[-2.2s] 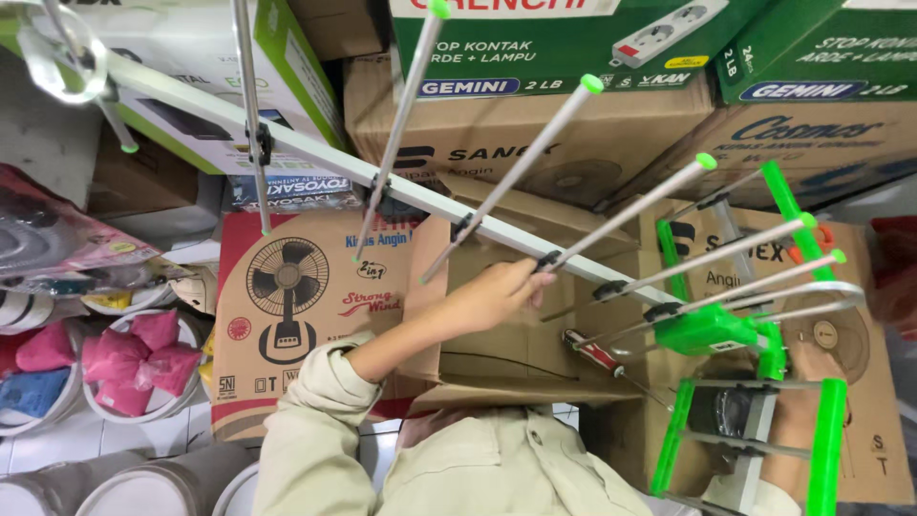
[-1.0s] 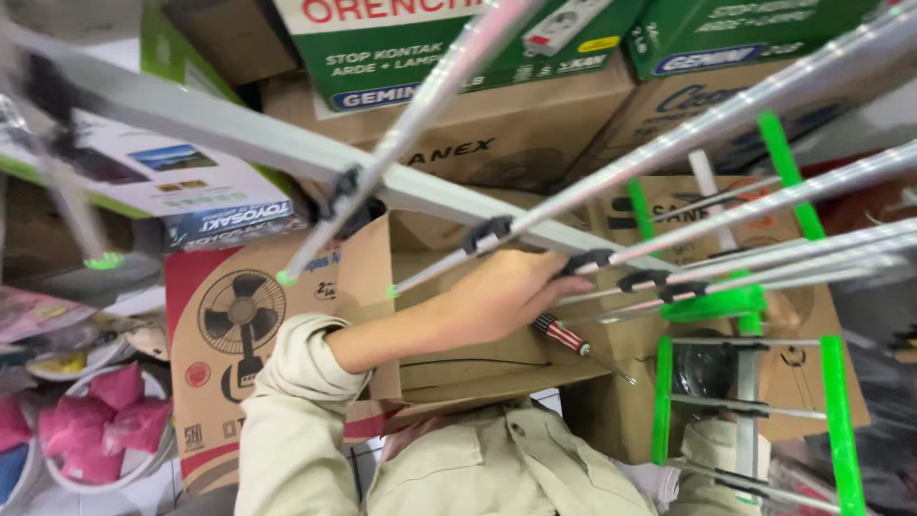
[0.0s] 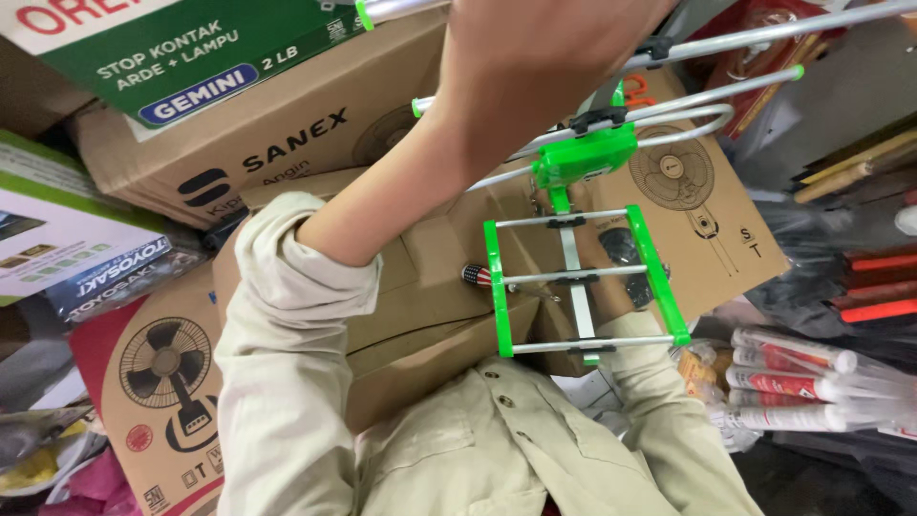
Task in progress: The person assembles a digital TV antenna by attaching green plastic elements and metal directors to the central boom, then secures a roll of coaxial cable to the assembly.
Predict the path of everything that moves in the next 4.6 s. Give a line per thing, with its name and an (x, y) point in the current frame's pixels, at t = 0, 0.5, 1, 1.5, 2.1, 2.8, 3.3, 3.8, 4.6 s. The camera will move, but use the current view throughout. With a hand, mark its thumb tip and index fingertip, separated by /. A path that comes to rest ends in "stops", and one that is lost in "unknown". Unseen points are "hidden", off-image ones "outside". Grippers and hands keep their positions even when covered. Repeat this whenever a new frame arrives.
silver and green TV antenna: (582, 146) (577, 137) (578, 146) (594, 144) (598, 143) (595, 147) hidden hidden (604, 146)
wrapped roll of black coaxial cable: (628, 262) (628, 262) (628, 262) (628, 262) (618, 278) (657, 289) (791, 260) (703, 162) (631, 166)
left hand: outside (612, 74)/(548, 10) (659, 82)/(578, 47) (695, 91)/(644, 5) (678, 95)/(631, 13) (693, 80)/(615, 64) unknown
right hand: (554, 182)/(544, 185) (555, 184)/(549, 183) (548, 207)/(553, 184) (567, 203)/(566, 188) (625, 268)/(647, 246) (677, 283)/(699, 259) (814, 277)/(793, 223) (740, 198)/(786, 131) (660, 159)/(689, 100)

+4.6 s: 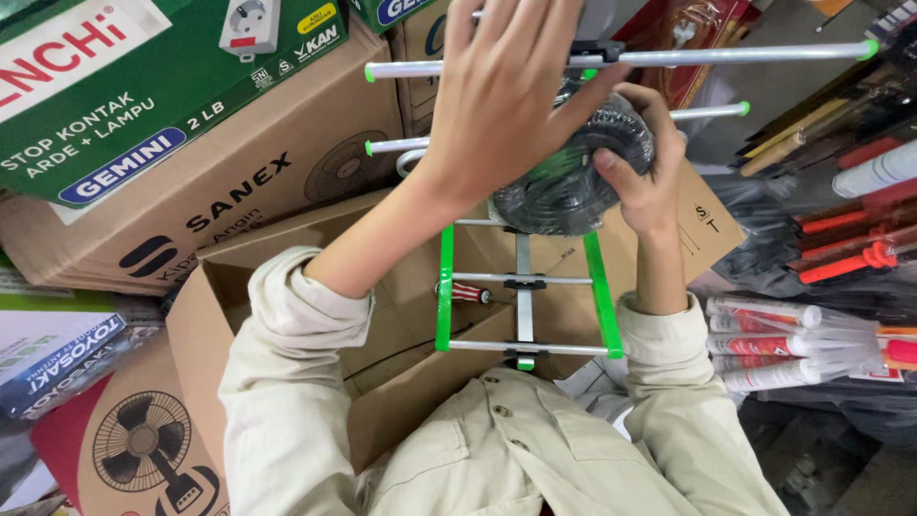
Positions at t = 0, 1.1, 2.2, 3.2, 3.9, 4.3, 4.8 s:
silver and green TV antenna: (542, 151) (554, 141) (558, 143) (558, 142) (543, 138) (550, 139) (555, 140)
wrapped roll of black coaxial cable: (573, 165) (620, 137) (748, 177) (677, 159) (673, 136) (675, 125) (675, 210)
left hand: (614, 79)/outside (568, 152)/(546, 54) (579, 149)/(556, 57) (571, 156)/(547, 73) (554, 177)/(535, 73) (572, 183)/(545, 65) (549, 122)/(548, 66)
right hand: (600, 153)/(617, 95) (655, 187)/(696, 119) (671, 159)/(721, 115) (600, 187)/(646, 108) (628, 188)/(648, 131) (630, 181)/(641, 133) (619, 231)/(709, 242)

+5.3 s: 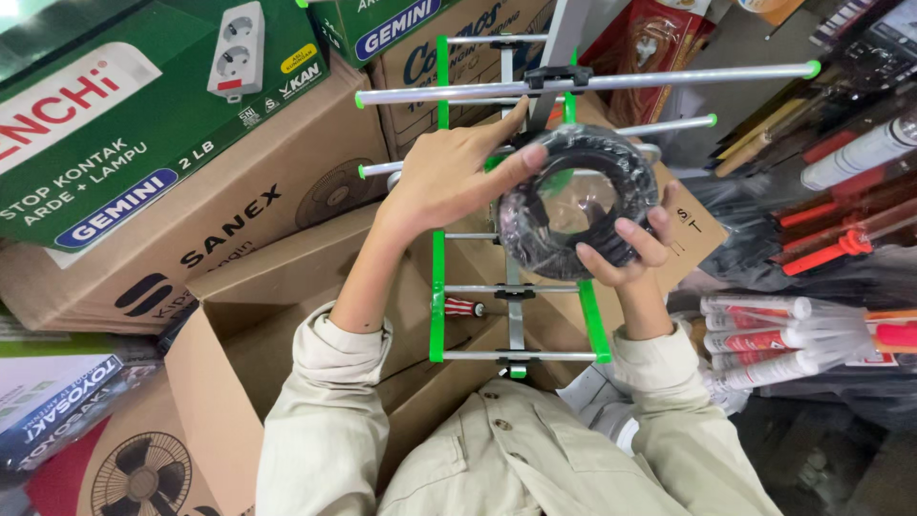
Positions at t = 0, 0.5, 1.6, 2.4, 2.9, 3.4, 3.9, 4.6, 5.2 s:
silver and green TV antenna: (533, 155) (532, 149) (529, 165) (532, 166) (536, 190) (533, 174) (535, 168) (549, 169) (451, 211)
wrapped roll of black coaxial cable: (577, 202) (550, 206) (549, 188) (553, 177) (604, 191) (577, 202) (682, 216) (594, 167) (491, 214)
left hand: (540, 162)/(522, 95) (552, 194)/(519, 80) (545, 173)/(514, 135) (556, 168)/(517, 119) (600, 217)/(547, 119) (575, 211)/(542, 132) (554, 180)/(535, 156) (558, 206)/(542, 107) (474, 229)/(447, 157)
right hand: (580, 213)/(578, 253) (571, 190)/(591, 231) (602, 201)/(627, 140) (584, 199)/(620, 149) (617, 220)/(663, 164) (647, 233)/(654, 185) (634, 263)/(742, 251) (530, 246)/(520, 243) (518, 302)/(515, 277)

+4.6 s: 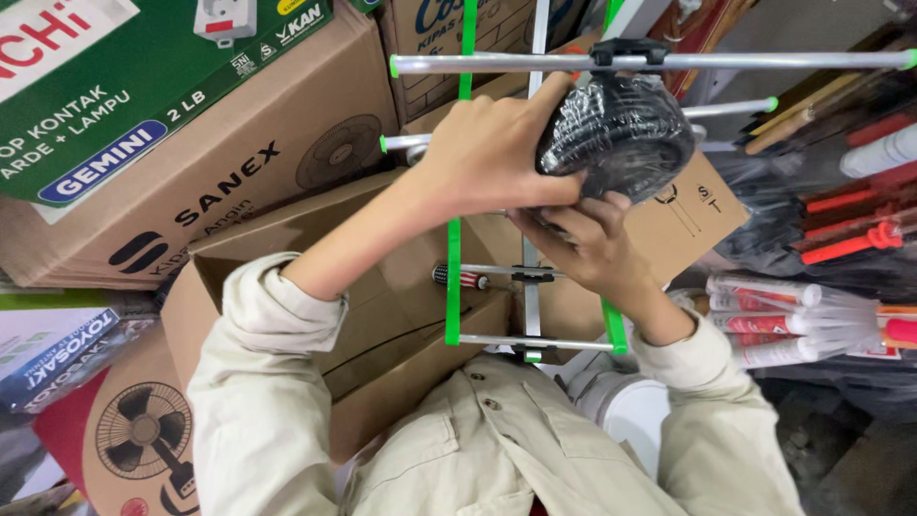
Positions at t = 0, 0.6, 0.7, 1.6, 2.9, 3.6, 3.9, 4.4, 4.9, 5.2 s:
silver and green TV antenna: (566, 140) (455, 181) (447, 191) (436, 184) (488, 166) (630, 74) (637, 59) (632, 59) (628, 56) (624, 57)
wrapped roll of black coaxial cable: (616, 140) (498, 188) (507, 187) (499, 183) (535, 163) (688, 68) (682, 56) (680, 50) (670, 57) (670, 60)
long black cable tie: (393, 338) (393, 338) hidden hidden (647, 158) outside outside outside outside outside
left hand: (572, 183)/(564, 68) (478, 203)/(454, 120) (470, 215)/(444, 120) (456, 202)/(433, 123) (495, 191)/(474, 102) (632, 95)/outside (644, 77)/outside (644, 70)/outside (640, 72)/outside (644, 73)/outside
right hand: (539, 223)/(528, 219) (521, 279)/(520, 252) (503, 289)/(497, 268) (457, 344)/(447, 338) (624, 163)/(633, 112) (808, 55)/(804, 8) (797, 24)/outside (799, 24)/(784, 5) (910, 133)/(872, 125) outside/(903, 125)

